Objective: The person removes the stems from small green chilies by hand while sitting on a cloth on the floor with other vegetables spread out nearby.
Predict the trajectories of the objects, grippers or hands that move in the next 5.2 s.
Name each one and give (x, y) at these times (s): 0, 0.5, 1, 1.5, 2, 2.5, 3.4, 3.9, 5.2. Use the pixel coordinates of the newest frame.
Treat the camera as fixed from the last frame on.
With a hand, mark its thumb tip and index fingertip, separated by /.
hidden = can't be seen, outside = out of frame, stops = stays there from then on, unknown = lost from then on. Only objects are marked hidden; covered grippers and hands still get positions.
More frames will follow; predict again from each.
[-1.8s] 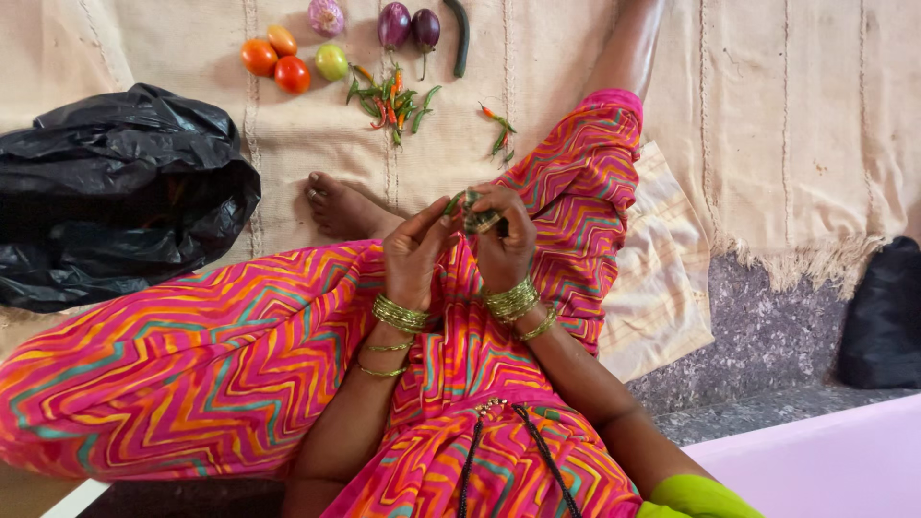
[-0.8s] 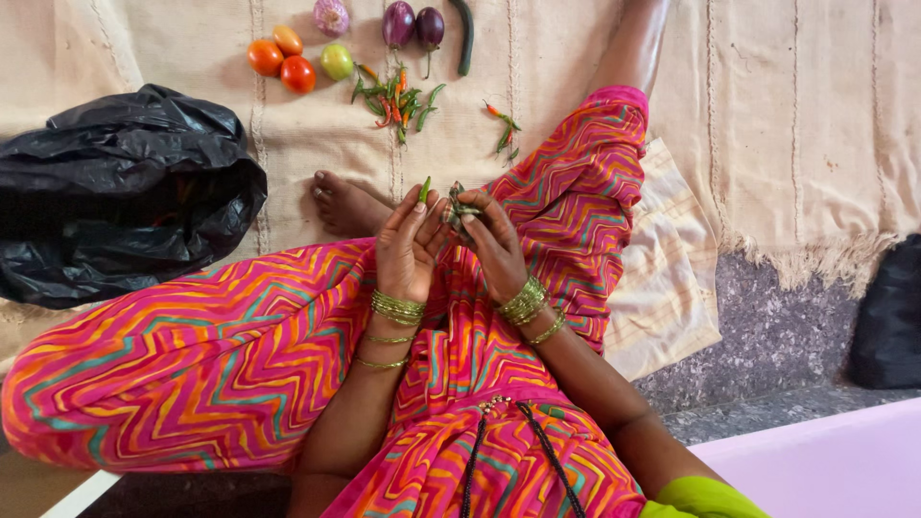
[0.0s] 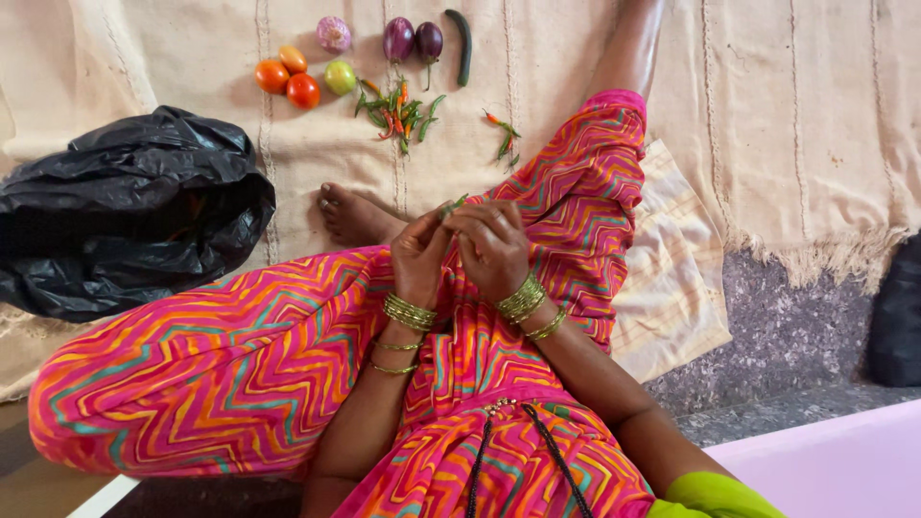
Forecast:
left hand: (450, 223)/(450, 202) (448, 226)/(448, 206) (446, 222)/(446, 203) (443, 223)/(444, 205) (436, 227)/(437, 210) (449, 233)/(448, 206) (468, 241)/(475, 211) (465, 236)/(468, 203) (463, 234)/(465, 205)
right hand: (462, 226)/(451, 219) (471, 219)/(463, 215) (467, 226)/(461, 224) (471, 229)/(462, 227) (465, 224)/(457, 224) (473, 237)/(464, 238) (482, 232)/(475, 233) stops

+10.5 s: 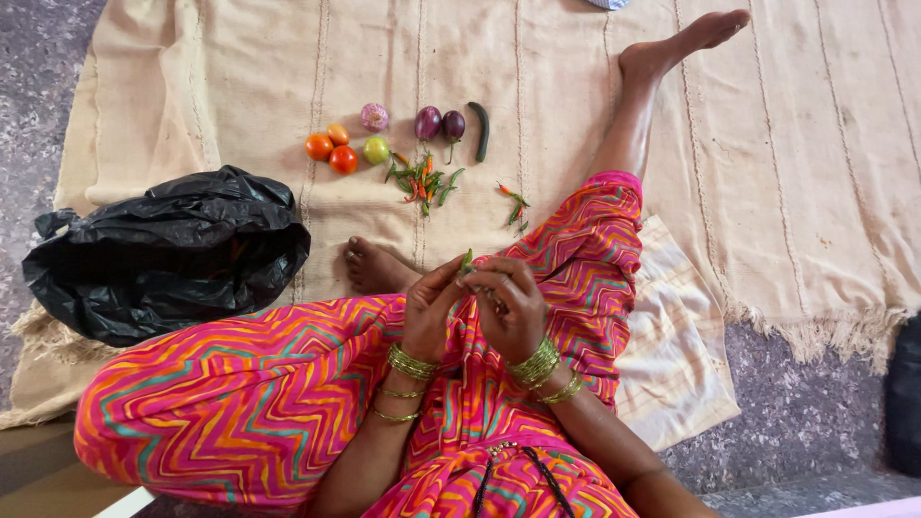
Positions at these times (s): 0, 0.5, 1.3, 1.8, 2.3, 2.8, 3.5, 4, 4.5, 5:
small dark patterned rag: (481, 285) (490, 290) (499, 284) (497, 289) (495, 296) (482, 298) (505, 282) (507, 286) (492, 298) (486, 302)
left hand: (462, 282)/(465, 257) (468, 287)/(473, 261) (472, 291)/(478, 265) (471, 290)/(477, 263) (471, 289)/(477, 263) (468, 287)/(474, 262) (473, 291)/(480, 264) (475, 291)/(482, 265) (470, 290)/(476, 264) (469, 290)/(475, 264)
right hand: (480, 286)/(472, 277) (486, 281)/(478, 273) (492, 276)/(488, 268) (489, 279)/(485, 271) (487, 286)/(480, 278) (480, 289)/(474, 284) (497, 276)/(492, 268) (501, 277)/(494, 270) (485, 289)/(479, 281) (481, 291)/(475, 284)

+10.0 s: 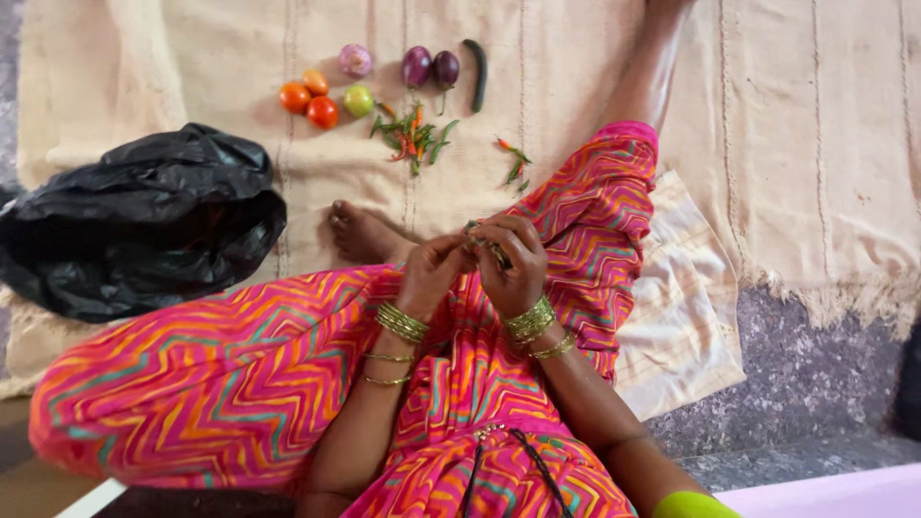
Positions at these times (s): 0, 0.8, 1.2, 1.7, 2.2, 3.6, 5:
small dark patterned rag: (492, 249) (540, 178) (552, 185) (536, 181) (554, 177) (435, 178) (427, 204)
small orange-red chili: (505, 145) (505, 145) (505, 145) (505, 145) (505, 145) (433, 203) hidden
left hand: (464, 248)/(475, 238) (522, 228)/(522, 224) (525, 238)/(532, 242) (527, 240)/(537, 244) (538, 225)/(535, 239) (432, 220)/(436, 211) (427, 213)/(434, 206)
right hand: (484, 241)/(479, 231) (534, 175)/(539, 164) (552, 183)/(551, 173) (537, 191)/(536, 186) (554, 174)/(554, 169) (446, 189)/(437, 179) (441, 204)/(426, 190)

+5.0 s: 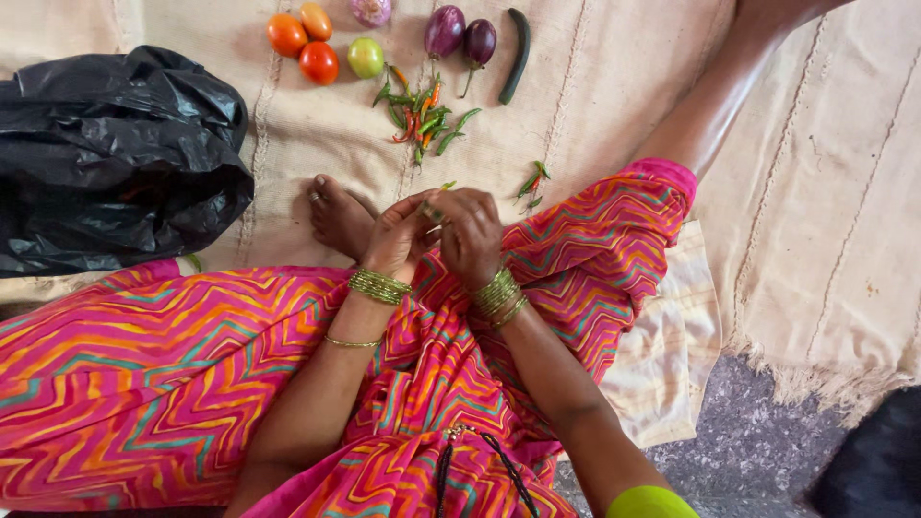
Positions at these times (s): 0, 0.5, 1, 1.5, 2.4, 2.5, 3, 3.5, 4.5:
small dark patterned rag: (433, 214) (470, 214) (491, 196) (448, 190) (472, 198) (477, 199) (487, 213) (497, 222) (483, 222)
small orange-red chili: hidden (445, 198) (442, 189) (442, 186) (443, 179) (444, 182) (459, 201) (494, 202) (489, 194)
left hand: (427, 203)/(436, 194) (435, 203)/(441, 200) (434, 197)/(437, 186) (438, 195)/(440, 181) (436, 188)/(438, 174) (439, 189)/(440, 174) (467, 198)/(466, 188) (485, 210)/(498, 191) (487, 195)/(496, 184)
right hand: (449, 214)/(437, 200) (463, 201)/(455, 185) (475, 188)/(486, 183) (458, 199)/(451, 181) (478, 204)/(475, 185) (482, 206)/(480, 184) (495, 219)/(493, 201) (502, 233)/(501, 210) (491, 226)/(487, 208)

